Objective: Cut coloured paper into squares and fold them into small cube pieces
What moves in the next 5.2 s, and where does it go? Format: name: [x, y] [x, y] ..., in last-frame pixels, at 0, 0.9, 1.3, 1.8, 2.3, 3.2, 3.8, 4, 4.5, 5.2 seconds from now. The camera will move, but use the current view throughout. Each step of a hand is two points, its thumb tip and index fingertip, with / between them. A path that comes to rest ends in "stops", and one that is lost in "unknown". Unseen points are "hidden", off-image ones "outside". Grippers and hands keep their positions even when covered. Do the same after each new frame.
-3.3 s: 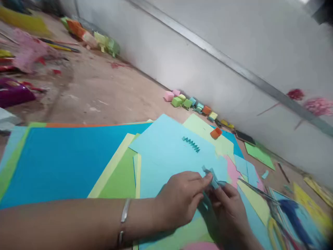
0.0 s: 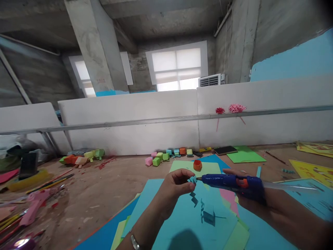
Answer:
small light blue paper cube: [209, 217] [209, 217] [209, 217] [209, 217] [209, 217] [209, 217] [208, 211] [210, 214] [207, 193] [205, 192]
light blue zigzag paper strip: [193, 192] [192, 193] [191, 192] [191, 192] [192, 190] [206, 195] [220, 187] [216, 189] [213, 185] hidden
dark blue hot glue gun: hidden [233, 185] [233, 186] [232, 187] [268, 159] [313, 202] stops
left hand: [198, 186]/[194, 177] [198, 186]/[196, 176] [199, 185]/[195, 176] [199, 185]/[196, 176] [197, 177]/[196, 175] [209, 187]/[203, 183] [207, 215]/[208, 190] [204, 218]/[211, 203] [210, 202]/[208, 185] [206, 204]/[208, 186]

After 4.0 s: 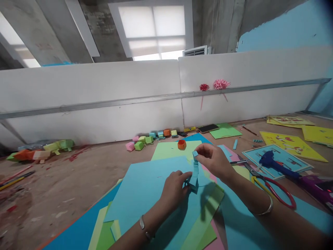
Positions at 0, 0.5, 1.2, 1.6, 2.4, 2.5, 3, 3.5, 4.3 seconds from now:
small light blue paper cube: [192, 185] [188, 169] [186, 169] [187, 169] [189, 173] [189, 174] [189, 176] [189, 177] hidden
light blue zigzag paper strip: [196, 165] [193, 162] hidden hidden hidden hidden hidden hidden [176, 176]
left hand: [186, 189]/[192, 176] [190, 177]/[189, 162] [187, 178]/[190, 163] [186, 178]/[188, 163] [183, 185]/[187, 162] [183, 185]/[186, 162] [185, 188]/[188, 168] [185, 187]/[188, 169] [162, 177]/[169, 168]
right hand: [196, 156]/[195, 154] [193, 162]/[191, 163] [194, 164]/[193, 170] [193, 161]/[194, 169] [194, 164]/[186, 155] [194, 164]/[186, 154] [195, 167]/[186, 154] [194, 167]/[186, 155] [213, 144]/[210, 136]

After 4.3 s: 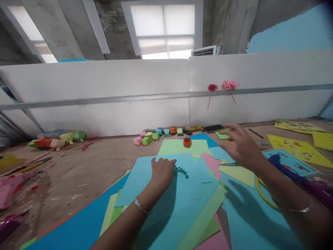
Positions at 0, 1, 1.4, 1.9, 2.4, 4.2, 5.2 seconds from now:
light blue zigzag paper strip: [182, 172] [182, 164] [182, 161] [181, 163] [181, 163] [179, 161] [177, 162]
dark blue hot glue gun: [281, 166] [280, 155] [212, 165] [201, 166] [200, 168] hidden [261, 163]
small orange paper cube: [187, 142] [187, 142] [187, 142] [187, 142] [187, 142] [187, 142] [186, 159]
left hand: [169, 170]/[176, 163] [181, 167]/[186, 167] [180, 163]/[184, 162] [180, 164]/[183, 162] [180, 165]/[183, 163] [178, 163]/[178, 161] [176, 161]/[180, 160]
right hand: [221, 142]/[218, 135] [281, 160]/[282, 161] [211, 172]/[214, 173] [201, 173]/[209, 178] [200, 173]/[207, 180] [241, 156]/[239, 155] [186, 164]/[181, 155]

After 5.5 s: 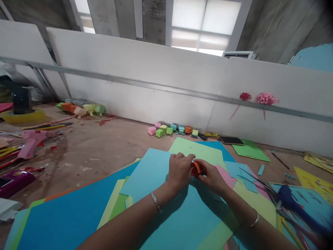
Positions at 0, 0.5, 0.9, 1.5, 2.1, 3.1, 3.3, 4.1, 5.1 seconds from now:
small light blue paper cube: hidden hidden hidden hidden hidden [191, 192] [198, 189] [197, 170] [202, 167]
light blue zigzag paper strip: hidden hidden hidden hidden hidden [192, 177] [198, 174] [200, 163] hidden
small orange paper cube: [196, 169] [194, 173] [192, 176] [193, 180] [193, 168] [202, 168] [204, 164] [211, 160] [211, 161]
left hand: [190, 165]/[194, 159] [189, 162]/[196, 151] [190, 162]/[196, 151] [193, 163]/[202, 153] [185, 166]/[192, 163] [194, 163]/[193, 152] [198, 192]/[191, 173] [196, 175]/[197, 168] [200, 171]/[200, 162]
right hand: [196, 176]/[191, 161] [194, 179]/[187, 165] [195, 180]/[188, 159] [201, 184]/[189, 164] [197, 171]/[195, 166] [201, 161]/[201, 163] [206, 158]/[204, 158] [212, 160]/[211, 155] [211, 157]/[209, 156]

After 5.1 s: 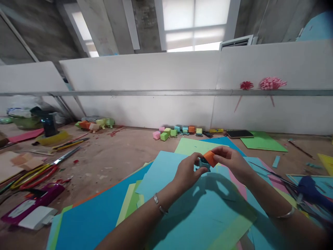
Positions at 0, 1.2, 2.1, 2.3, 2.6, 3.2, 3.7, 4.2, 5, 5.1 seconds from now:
small light blue paper cube: [204, 165] hidden hidden hidden hidden [198, 171] hidden hidden [201, 166] [203, 162]
small orange paper cube: [211, 158] [205, 159] [205, 162] [202, 160] [205, 160] [202, 164] [201, 164] [202, 165] [202, 161] [204, 157]
left hand: [204, 169]/[202, 160] [202, 164]/[203, 153] [204, 162]/[200, 157] [200, 155]/[198, 155] [204, 158]/[200, 157] [200, 158]/[198, 161] [198, 155]/[199, 160] [200, 154]/[199, 161] [199, 152]/[199, 158] [194, 150]/[195, 157]
right hand: [211, 154]/[211, 153] [209, 161]/[202, 156] [205, 165]/[201, 151] [201, 170]/[201, 149] [202, 165]/[202, 153] [204, 170]/[200, 160] [204, 166]/[201, 156] [204, 166]/[201, 153] [205, 166]/[199, 156] [206, 161]/[201, 154]

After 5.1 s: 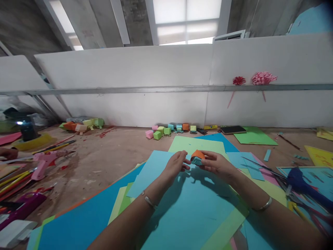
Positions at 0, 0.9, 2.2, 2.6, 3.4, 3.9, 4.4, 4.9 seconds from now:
small orange paper cube: [198, 156] [186, 127] [188, 131] stops
left hand: [188, 149]/[189, 155] [198, 175]/[194, 163] [197, 173]/[194, 162] [184, 144]/[187, 139] [161, 171]/[161, 170] [158, 179]/[176, 172] [178, 190]/[175, 171] [170, 179]/[174, 172]
right hand: [200, 160]/[196, 152] [185, 126]/[186, 122] unknown

